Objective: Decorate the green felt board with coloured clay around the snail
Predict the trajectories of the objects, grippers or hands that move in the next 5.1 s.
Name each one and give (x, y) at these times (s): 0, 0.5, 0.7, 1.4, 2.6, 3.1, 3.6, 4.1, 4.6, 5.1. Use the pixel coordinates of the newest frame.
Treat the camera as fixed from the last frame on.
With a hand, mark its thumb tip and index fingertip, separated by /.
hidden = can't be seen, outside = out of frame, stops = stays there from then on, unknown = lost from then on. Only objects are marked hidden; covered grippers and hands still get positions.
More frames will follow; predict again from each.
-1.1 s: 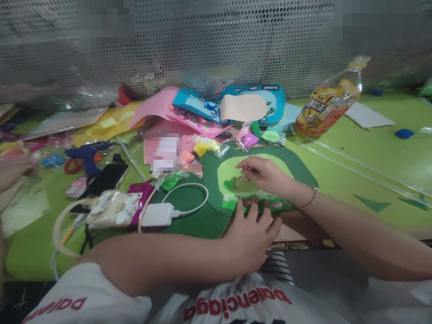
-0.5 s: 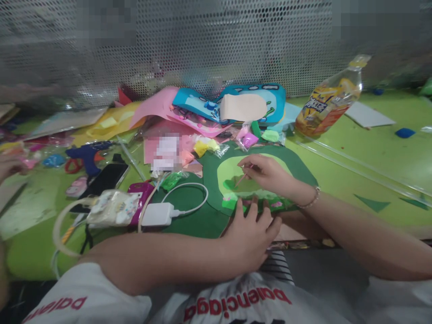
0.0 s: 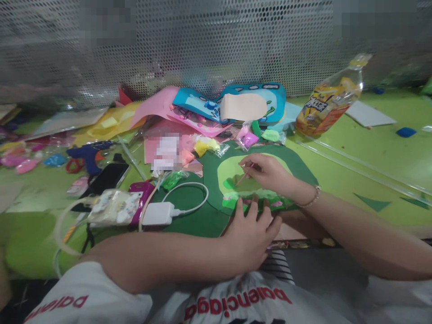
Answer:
right hand: (245, 169)/(241, 168) (245, 170)/(240, 169) (245, 169)/(241, 169) (245, 167)/(236, 164) (240, 166)/(229, 163) (240, 165)/(229, 163) (239, 172)/(236, 171) (248, 175)/(239, 176) (244, 178)/(235, 180) (244, 178)/(236, 181)

